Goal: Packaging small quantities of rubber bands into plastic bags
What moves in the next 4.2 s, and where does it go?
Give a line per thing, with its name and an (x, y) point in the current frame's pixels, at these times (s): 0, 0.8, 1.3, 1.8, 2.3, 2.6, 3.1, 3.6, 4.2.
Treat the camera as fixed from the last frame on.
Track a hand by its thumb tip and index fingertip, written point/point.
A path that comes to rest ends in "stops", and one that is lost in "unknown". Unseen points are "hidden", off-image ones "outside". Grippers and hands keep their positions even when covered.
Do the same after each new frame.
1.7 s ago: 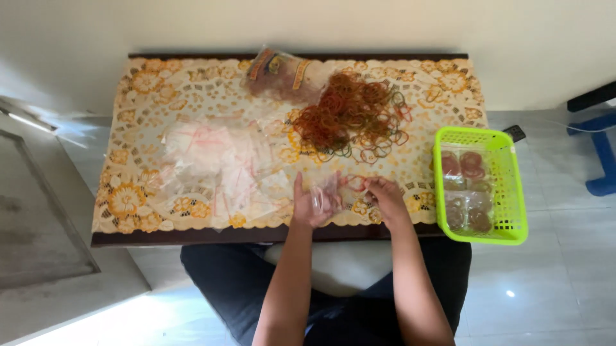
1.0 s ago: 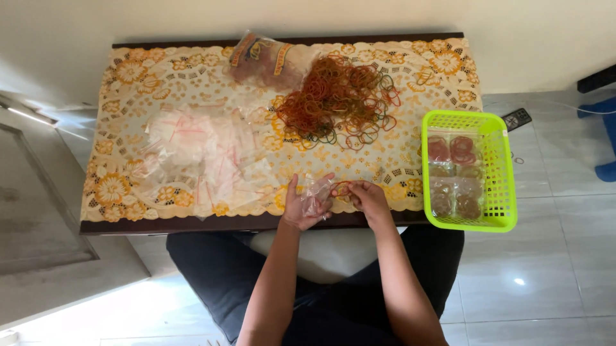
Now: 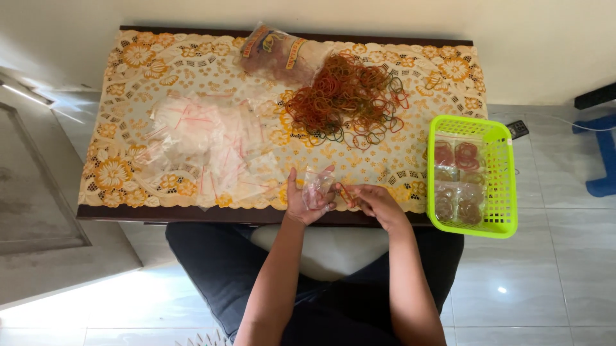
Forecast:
red rubber band: (346, 195) (352, 188) (349, 194) (341, 202) (341, 203) (342, 203) (344, 201) (370, 182) (370, 177)
left hand: (290, 170)/(333, 167) (299, 168)/(341, 174) (297, 168)/(339, 173) (294, 168)/(336, 174) (293, 169)/(338, 174) (295, 171)/(337, 177) (297, 169)/(341, 174) (304, 169)/(343, 181) (315, 173)/(345, 187)
right hand: (356, 191)/(348, 187) (369, 180)/(367, 175) (359, 198)/(357, 185) (344, 202)/(338, 206) (342, 205)/(337, 207) (341, 207)/(338, 209) (346, 203)/(344, 206) (366, 186)/(364, 189) (366, 180)/(362, 184)

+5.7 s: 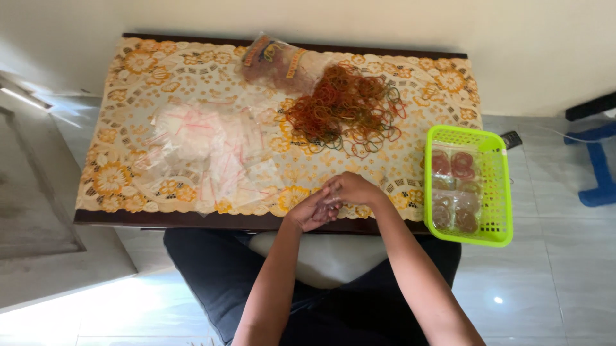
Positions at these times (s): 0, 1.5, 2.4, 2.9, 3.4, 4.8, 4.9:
small clear plastic bag of rubber bands: (328, 206) (326, 203) (328, 201) (328, 203) (330, 201) (341, 202) (344, 202)
left hand: (330, 185)/(342, 194) (327, 182)/(337, 196) (327, 184)/(341, 194) (323, 181)/(346, 188) (325, 184)/(345, 188) (344, 199)/(341, 198) (341, 200)/(340, 200)
right hand: (320, 206)/(330, 207) (330, 179)/(329, 178) (345, 168)/(329, 170) (340, 165)/(332, 160) (339, 165)/(330, 177) (354, 193)/(354, 190) (354, 193)/(354, 189)

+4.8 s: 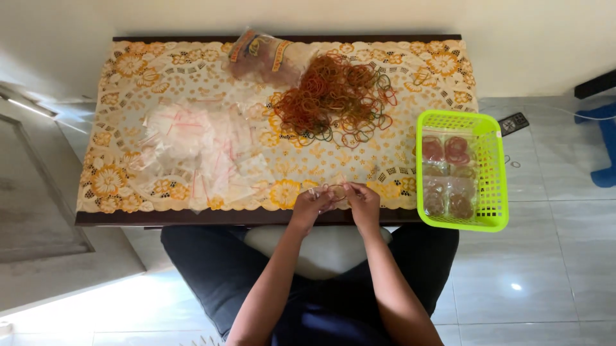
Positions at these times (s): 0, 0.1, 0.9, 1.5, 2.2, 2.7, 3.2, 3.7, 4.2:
small clear plastic bag of rubber bands: (333, 195) (336, 195) (336, 196) (337, 195) (340, 195) (340, 194) (340, 194) (340, 193) (330, 211)
left hand: (335, 192)/(333, 192) (333, 194)/(332, 193) (336, 191)/(332, 195) (333, 192)/(332, 190) (333, 191)/(330, 192) (331, 192)/(328, 193) (330, 191)/(328, 192) (323, 186)/(327, 188) (315, 181)/(334, 188)
right hand: (346, 186)/(346, 182) (345, 186)/(346, 182) (348, 183)/(347, 180) (348, 184)/(347, 184) (356, 181)/(352, 184) (357, 179)/(354, 182) (357, 179)/(355, 181) (360, 179)/(356, 182) (338, 197)/(341, 205)

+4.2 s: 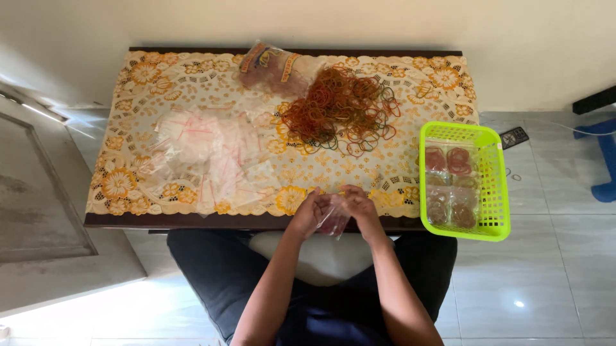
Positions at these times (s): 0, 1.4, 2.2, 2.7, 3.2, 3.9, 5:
small clear plastic bag of rubber bands: (332, 215) (323, 215) stops
left hand: (317, 186)/(336, 193) (320, 193)/(338, 205) (322, 194)/(341, 207) (319, 194)/(338, 212) (323, 199)/(341, 214) (320, 192)/(335, 212) (318, 196)/(335, 212)
right hand: (340, 201)/(343, 209) (337, 200)/(325, 199) (337, 203)/(324, 201) (343, 201)/(333, 211) (338, 204)/(339, 219) (331, 207)/(336, 214) (334, 203)/(336, 202)

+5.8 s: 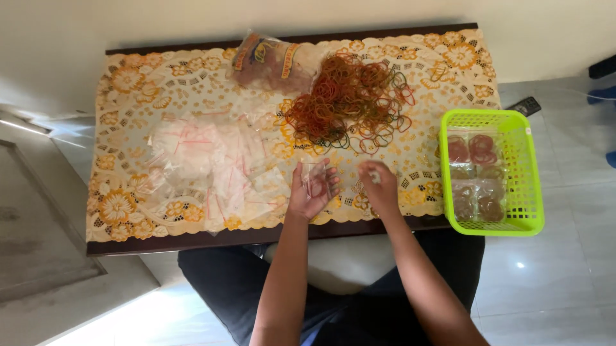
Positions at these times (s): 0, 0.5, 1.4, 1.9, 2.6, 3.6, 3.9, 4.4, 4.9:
small clear plastic bag of rubber bands: (315, 180) (315, 179) (315, 177) (319, 178) (320, 179) (326, 201) stops
red rubber band: hidden hidden hidden hidden (345, 102) (360, 180) (357, 191) stops
left hand: (299, 163)/(329, 160) (300, 160)/(329, 159) (300, 158)/(329, 157) (303, 158)/(332, 158) (303, 159)/(333, 159) (307, 180)/(342, 181) (308, 179)/(344, 181) stops
right hand: (358, 170)/(360, 167) (332, 119)/(331, 117) (338, 104)/(339, 99) (327, 108)/(328, 105) (341, 98)/(341, 100) (365, 180)/(364, 178) (360, 189)/(359, 186) (361, 189)/(362, 186) (367, 188)/(365, 180)

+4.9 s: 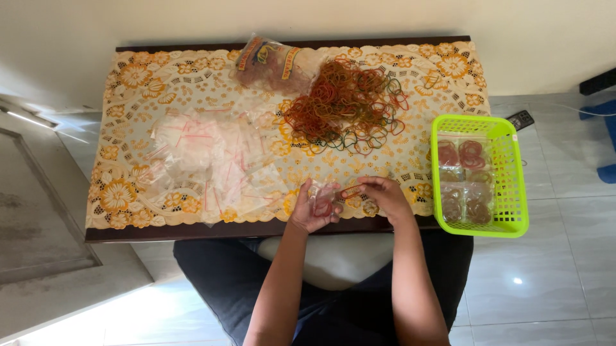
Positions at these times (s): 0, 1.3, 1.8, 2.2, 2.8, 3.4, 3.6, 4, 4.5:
red rubber band: (350, 192) (347, 206) (346, 207) (345, 208) (347, 203) (355, 190) (358, 188) (380, 173) (358, 175)
right hand: (359, 188)/(358, 180) (349, 202)/(343, 204) (346, 205)/(343, 209) (341, 209)/(340, 212) (345, 207)/(343, 209) (354, 194)/(359, 190) (357, 190)/(360, 189) (377, 180)/(378, 175) (355, 177)/(357, 174)

